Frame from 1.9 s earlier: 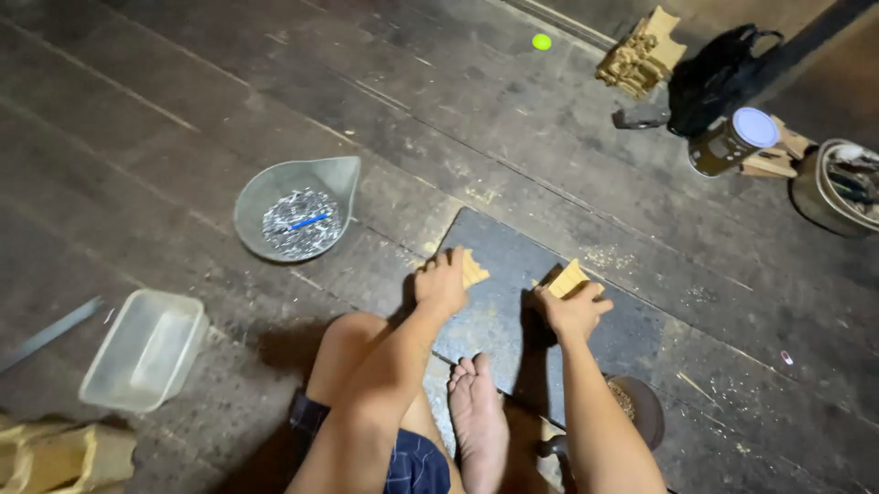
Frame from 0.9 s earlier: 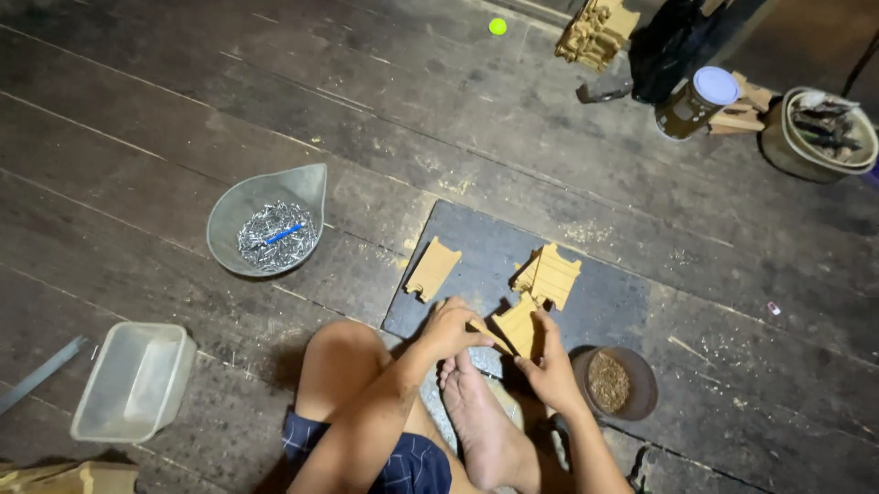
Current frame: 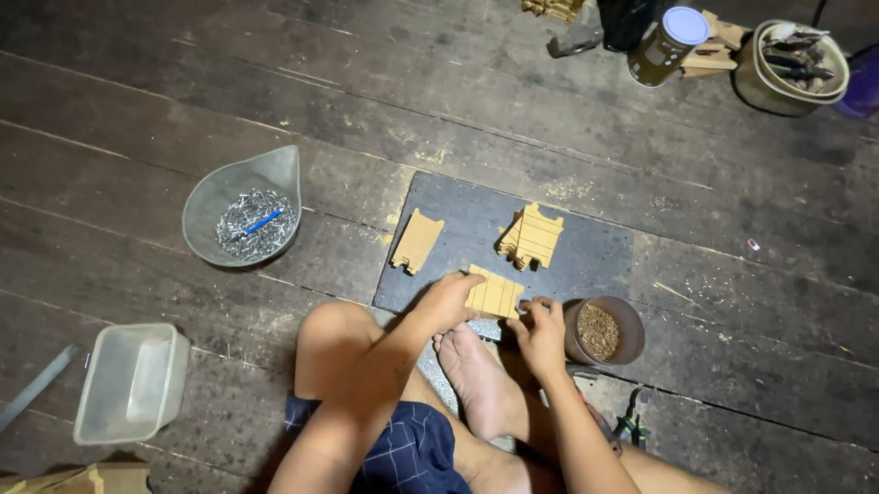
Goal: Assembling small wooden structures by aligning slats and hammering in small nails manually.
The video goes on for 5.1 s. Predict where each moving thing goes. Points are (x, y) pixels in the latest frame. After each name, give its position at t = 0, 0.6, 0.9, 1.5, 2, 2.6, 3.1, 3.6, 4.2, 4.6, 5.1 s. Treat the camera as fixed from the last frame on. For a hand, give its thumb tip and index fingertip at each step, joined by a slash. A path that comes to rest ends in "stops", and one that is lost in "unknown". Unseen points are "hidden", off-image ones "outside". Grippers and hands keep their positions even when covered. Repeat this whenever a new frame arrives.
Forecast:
left hand: (475, 317)/(485, 281) (489, 333)/(499, 277) (491, 326)/(502, 274) (491, 324)/(505, 281) (491, 323)/(505, 279) (487, 325)/(502, 281) stops
right hand: (509, 321)/(522, 309) (509, 328)/(518, 319) (509, 327)/(517, 318) (514, 328)/(521, 320) (511, 328)/(519, 322) (512, 329)/(522, 323) (513, 329)/(521, 322) (602, 313)/(598, 309) (588, 330)/(589, 326) (594, 326)/(588, 319) (598, 330)/(597, 326)

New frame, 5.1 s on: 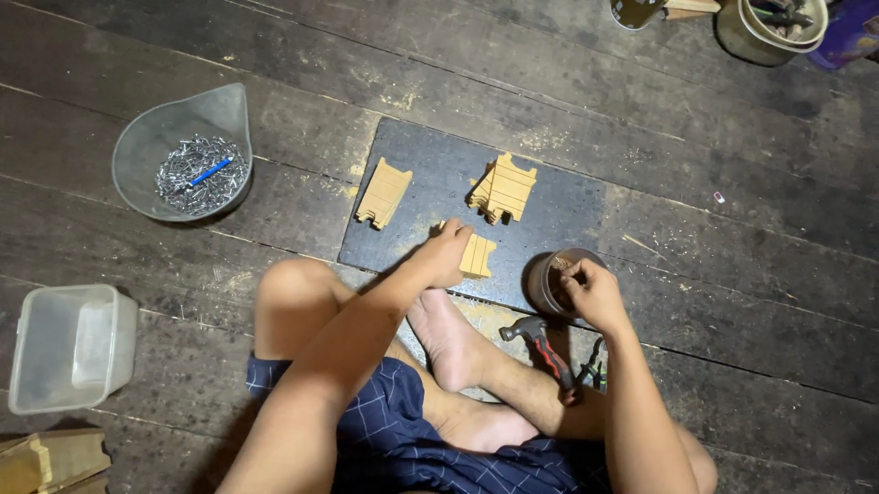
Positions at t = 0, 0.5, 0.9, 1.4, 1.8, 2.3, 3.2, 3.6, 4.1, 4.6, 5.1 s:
claw hammer with red and black handle: (545, 351) (545, 351) (545, 351) (545, 351) (543, 351) (541, 350) (505, 297) (508, 294) (505, 293) (508, 293) (522, 296)
right hand: (566, 281)/(565, 276) (535, 279)/(541, 265) (485, 269)/(490, 259) (476, 270)/(481, 259) (504, 287)/(518, 278) (538, 367)/(554, 363) (486, 314)/(507, 291) (495, 315)/(511, 294) (491, 317)/(505, 295) (491, 318)/(507, 294) (506, 318)/(517, 314)

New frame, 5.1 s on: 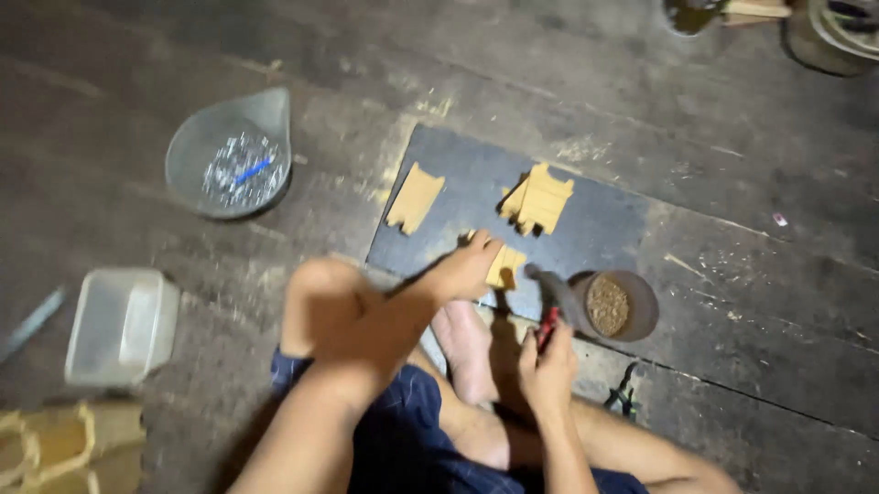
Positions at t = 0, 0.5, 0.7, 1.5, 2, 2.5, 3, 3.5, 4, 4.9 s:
claw hammer with red and black handle: (551, 313) (538, 328) (534, 347) (529, 357) stops
left hand: (479, 286)/(501, 246) (472, 281)/(497, 239) (467, 279)/(509, 239) (479, 278)/(497, 234) (482, 286)/(494, 244) (477, 280)/(498, 240) (465, 281)/(484, 233) (474, 280)/(487, 243) (475, 281)/(485, 244) (482, 279)/(480, 248)
right hand: (532, 335)/(544, 332) (525, 352)/(532, 331) (530, 365)/(534, 364) (602, 302)/(598, 296) (598, 302)/(598, 297) (602, 302)/(601, 301) (601, 306)/(599, 298) (600, 297)/(597, 291) (488, 272)/(497, 275) (517, 337)/(539, 313)

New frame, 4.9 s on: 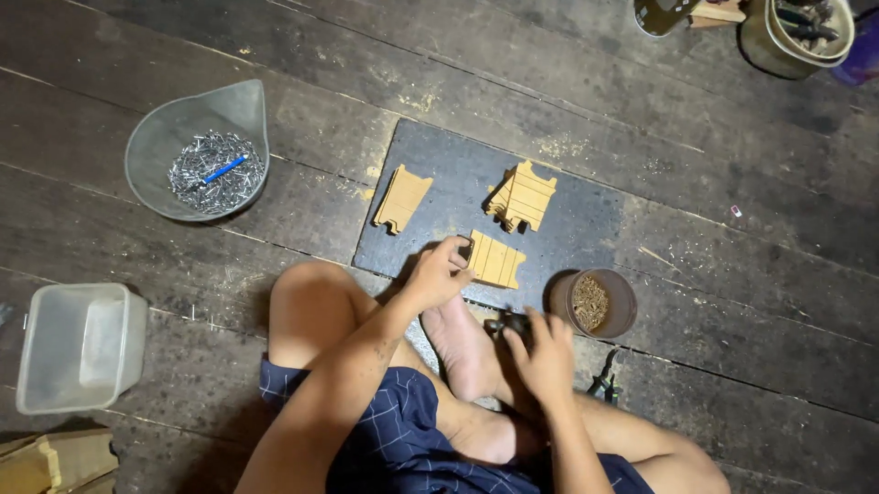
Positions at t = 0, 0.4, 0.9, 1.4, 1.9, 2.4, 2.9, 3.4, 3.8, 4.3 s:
claw hammer with red and black handle: (516, 333) (524, 341) (523, 307) (527, 304) (520, 306) (522, 302) (526, 302) (544, 353) (545, 371) (545, 371)
grooved wooden panel: (494, 261) (494, 257) (493, 257) (493, 256) (494, 259) (493, 256) (491, 259) (499, 263) (524, 273) (559, 313)
plain wooden panel: hidden hidden hidden hidden hidden hidden hidden hidden (495, 263) (533, 290)
left hand: (472, 278)/(468, 247) (469, 265)/(466, 246) (467, 267)/(466, 250) (466, 265)/(466, 248) (467, 265)/(465, 248) (468, 263)/(465, 249) (466, 265)/(456, 250) (476, 274)/(475, 255) (504, 296)/(506, 290) (404, 215)/(391, 186)
right hand: (507, 334)/(527, 309) (523, 353)/(532, 358) (496, 325)/(522, 301) (504, 322)/(525, 302) (491, 325)/(517, 303) (501, 329)/(512, 312) (504, 330)/(511, 330) (549, 358)/(572, 345) (530, 253)/(521, 261) (563, 323)/(558, 301)

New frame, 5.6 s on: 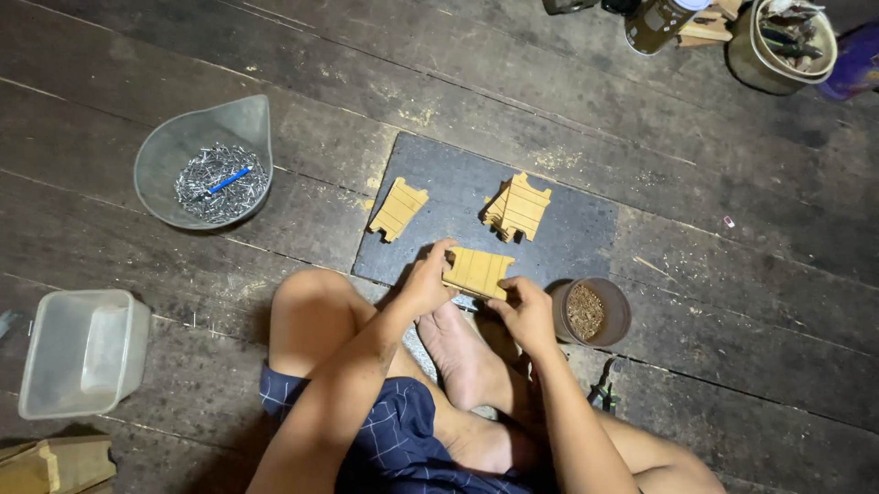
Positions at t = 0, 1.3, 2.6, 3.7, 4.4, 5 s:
left hand: (457, 297)/(455, 246) (455, 287)/(454, 285) (478, 297)/(499, 250) (481, 298)/(496, 251) stops
right hand: (489, 303)/(502, 284) (501, 298)/(512, 291) (504, 298)/(513, 295) (503, 297)/(515, 291) (579, 306)/(578, 297) (589, 302)/(592, 299)

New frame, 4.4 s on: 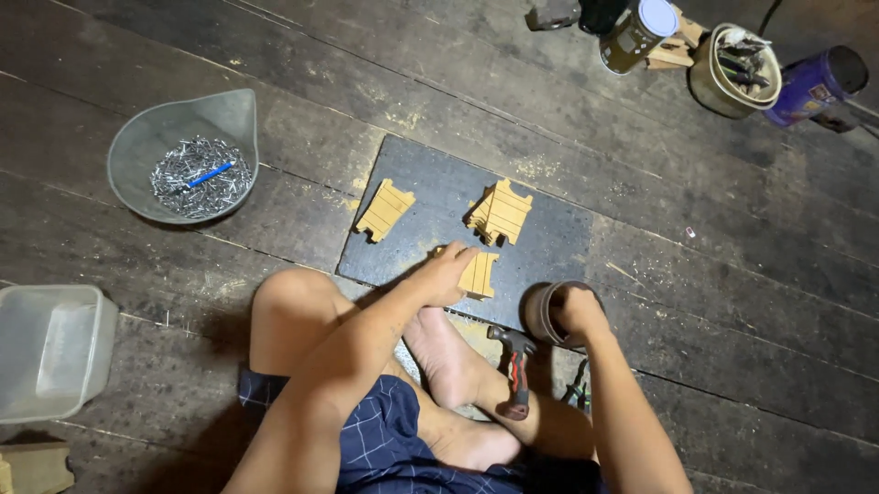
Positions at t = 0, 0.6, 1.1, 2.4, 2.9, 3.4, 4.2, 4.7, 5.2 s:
claw hammer with red and black handle: (516, 368) (516, 368) (516, 368) (516, 368) (516, 368) (516, 368) (530, 309) (518, 309) (519, 312)
brown cup of small nails: (564, 313) (558, 314) (542, 310) stops
left hand: (464, 302)/(479, 255) (464, 305)/(479, 257) (462, 305)/(478, 257) (458, 296)/(475, 255) (459, 296)/(478, 255) (462, 299)/(477, 256) (446, 301)/(476, 251) (454, 304)/(475, 255) (454, 299)/(476, 253)
right hand: (553, 309)/(552, 301) (564, 305)/(566, 302) (561, 304)/(562, 304) (488, 294)/(492, 280) (486, 293)/(495, 281) (487, 300)/(504, 283) (518, 334)/(531, 303) (510, 344)/(520, 307) (511, 342)/(517, 311)

